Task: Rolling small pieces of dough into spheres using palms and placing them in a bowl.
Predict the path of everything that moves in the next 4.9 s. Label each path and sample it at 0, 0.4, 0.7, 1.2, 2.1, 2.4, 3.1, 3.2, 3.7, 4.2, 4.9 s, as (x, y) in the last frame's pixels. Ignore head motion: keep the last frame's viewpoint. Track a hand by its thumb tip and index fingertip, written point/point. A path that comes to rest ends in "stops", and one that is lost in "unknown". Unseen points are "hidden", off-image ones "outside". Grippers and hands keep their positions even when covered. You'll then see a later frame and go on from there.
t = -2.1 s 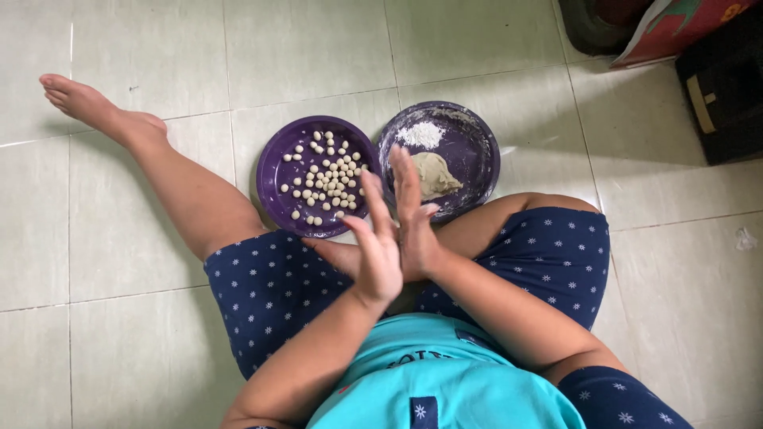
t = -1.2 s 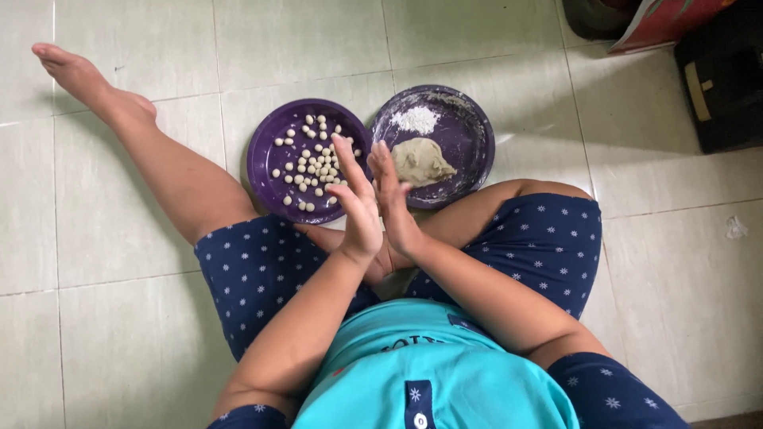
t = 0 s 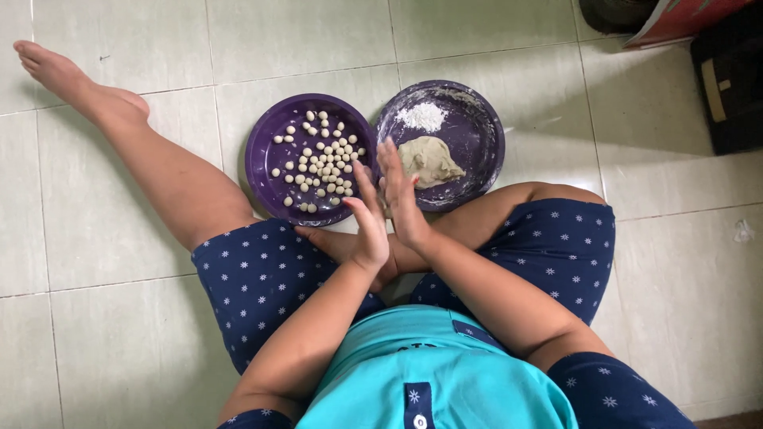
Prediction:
small dough ball: hidden hidden (381, 221) (379, 224) (362, 198) hidden hidden hidden hidden hidden hidden
left hand: (316, 208)/(353, 164) (326, 207)/(368, 169) (333, 196)/(353, 167) (311, 217)/(356, 172) (339, 176)/(359, 181) (289, 171)/(301, 168) (345, 184)/(382, 179) (343, 185)/(376, 176) (336, 193)/(365, 177) (339, 195)/(357, 171) (355, 202)/(370, 172)
right hand: (415, 170)/(391, 137) (412, 163)/(391, 133) (399, 184)/(381, 157) (384, 193)/(373, 164) (405, 179)/(409, 156) (422, 176)/(427, 159) (370, 224)/(364, 211) (375, 207)/(368, 194) (383, 214)/(370, 182) (392, 197)/(378, 161) (412, 166)/(398, 146)

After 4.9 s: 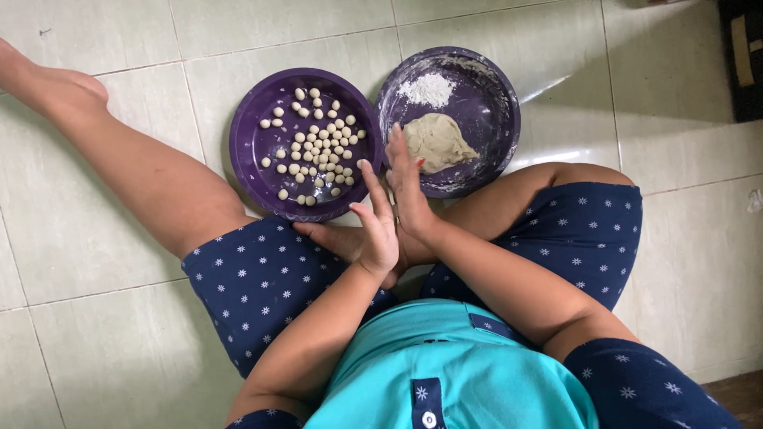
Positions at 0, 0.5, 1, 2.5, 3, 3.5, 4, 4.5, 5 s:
left hand: (352, 203)/(366, 164) (330, 203)/(348, 164) (357, 201)/(367, 166) (333, 194)/(345, 154) (332, 198)/(351, 158) (371, 192)/(360, 161) (241, 156)/(246, 147) (328, 167)/(324, 156) (315, 186)/(313, 179)
right hand: (415, 159)/(397, 131) (399, 162)/(386, 131) (415, 159)/(399, 128) (414, 167)/(393, 134) (408, 186)/(383, 150) (374, 206)/(361, 160) (392, 180)/(380, 148) (466, 168)/(467, 139) (439, 159)/(450, 131)

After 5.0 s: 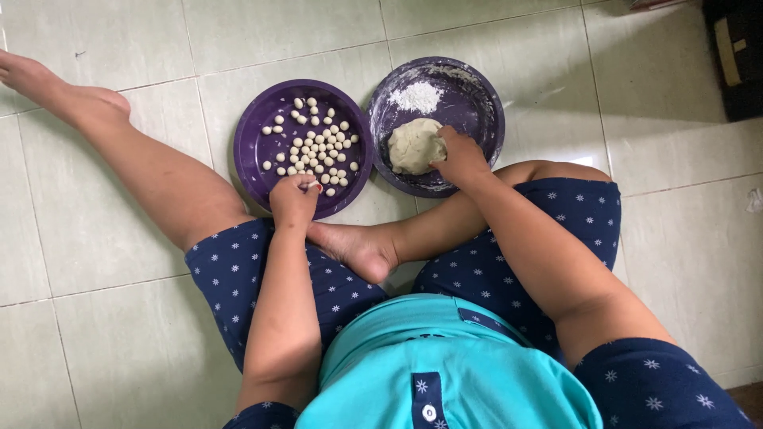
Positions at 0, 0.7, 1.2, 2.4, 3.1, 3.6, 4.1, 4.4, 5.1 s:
elongated piece of dough: hidden hidden (427, 152) (393, 151) (405, 179) (466, 179) (390, 189) (458, 181) (400, 190)
left hand: (317, 191)/(315, 184) (355, 184)/(351, 170) (403, 158)/(418, 129) (354, 118)/(408, 127) (332, 127)/(348, 74) (438, 217)/(439, 143) (323, 146)/(336, 83) (425, 217)/(432, 139) (338, 169)/(357, 107)
right hand: (431, 161)/(440, 134) (438, 156)/(430, 144) (435, 157)/(427, 145) (397, 211)/(390, 159) (443, 183)/(408, 122) (517, 107)/(480, 55) (436, 213)/(396, 144) (508, 113)/(470, 62) (460, 173)/(410, 116)

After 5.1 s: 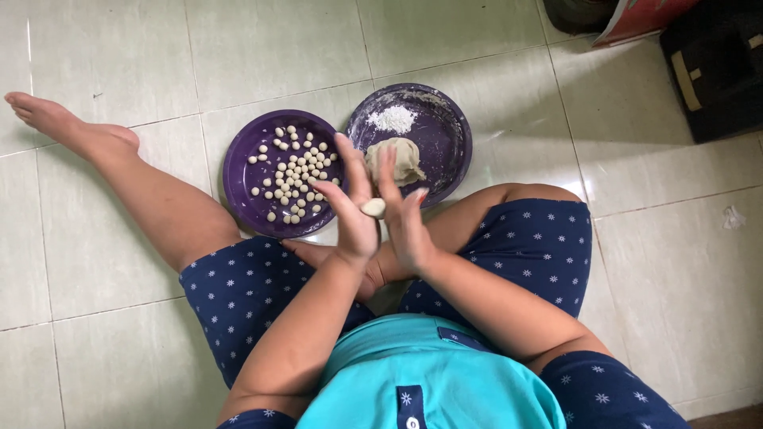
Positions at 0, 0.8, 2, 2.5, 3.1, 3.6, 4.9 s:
elongated piece of dough: (373, 207) (371, 203) (369, 218) (393, 211) (393, 212) (367, 207) (343, 232)
left hand: (317, 189)/(339, 138) (311, 182)/(380, 146) (326, 166)/(318, 135) (350, 203)/(357, 155) (344, 205)/(357, 155) (316, 187)/(365, 151) (300, 191)/(341, 160)
right hand: (420, 188)/(380, 143) (422, 160)/(395, 131) (388, 201)/(366, 153) (422, 157)/(390, 124) (426, 160)/(402, 122) (392, 147)/(375, 122) (375, 215)/(341, 166)

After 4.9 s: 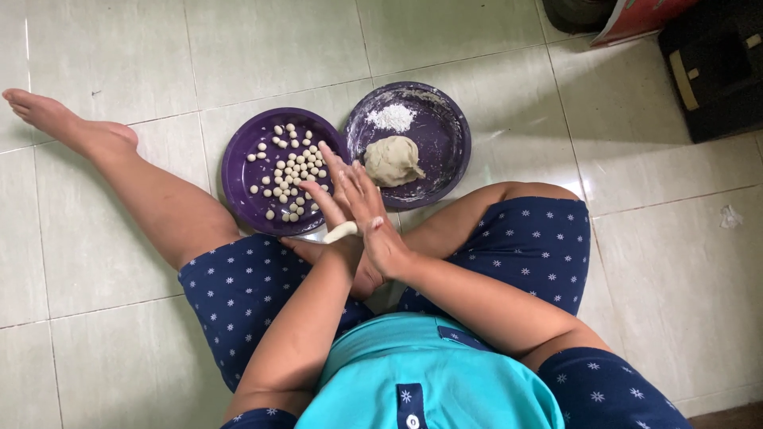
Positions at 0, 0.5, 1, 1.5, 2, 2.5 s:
elongated piece of dough: (342, 231) (355, 221) (355, 210) (363, 206) (383, 204) (384, 212)
left hand: (299, 190)/(340, 159) (299, 186)/(334, 159) (305, 183)/(343, 155) (306, 185)/(350, 154) (341, 197)/(369, 163) (334, 206)/(368, 155)
right hand: (373, 214)/(339, 166) (370, 207)/(337, 167) (382, 196)/(355, 159) (383, 181)/(365, 148) (416, 133)/(387, 118) (379, 202)/(384, 141)

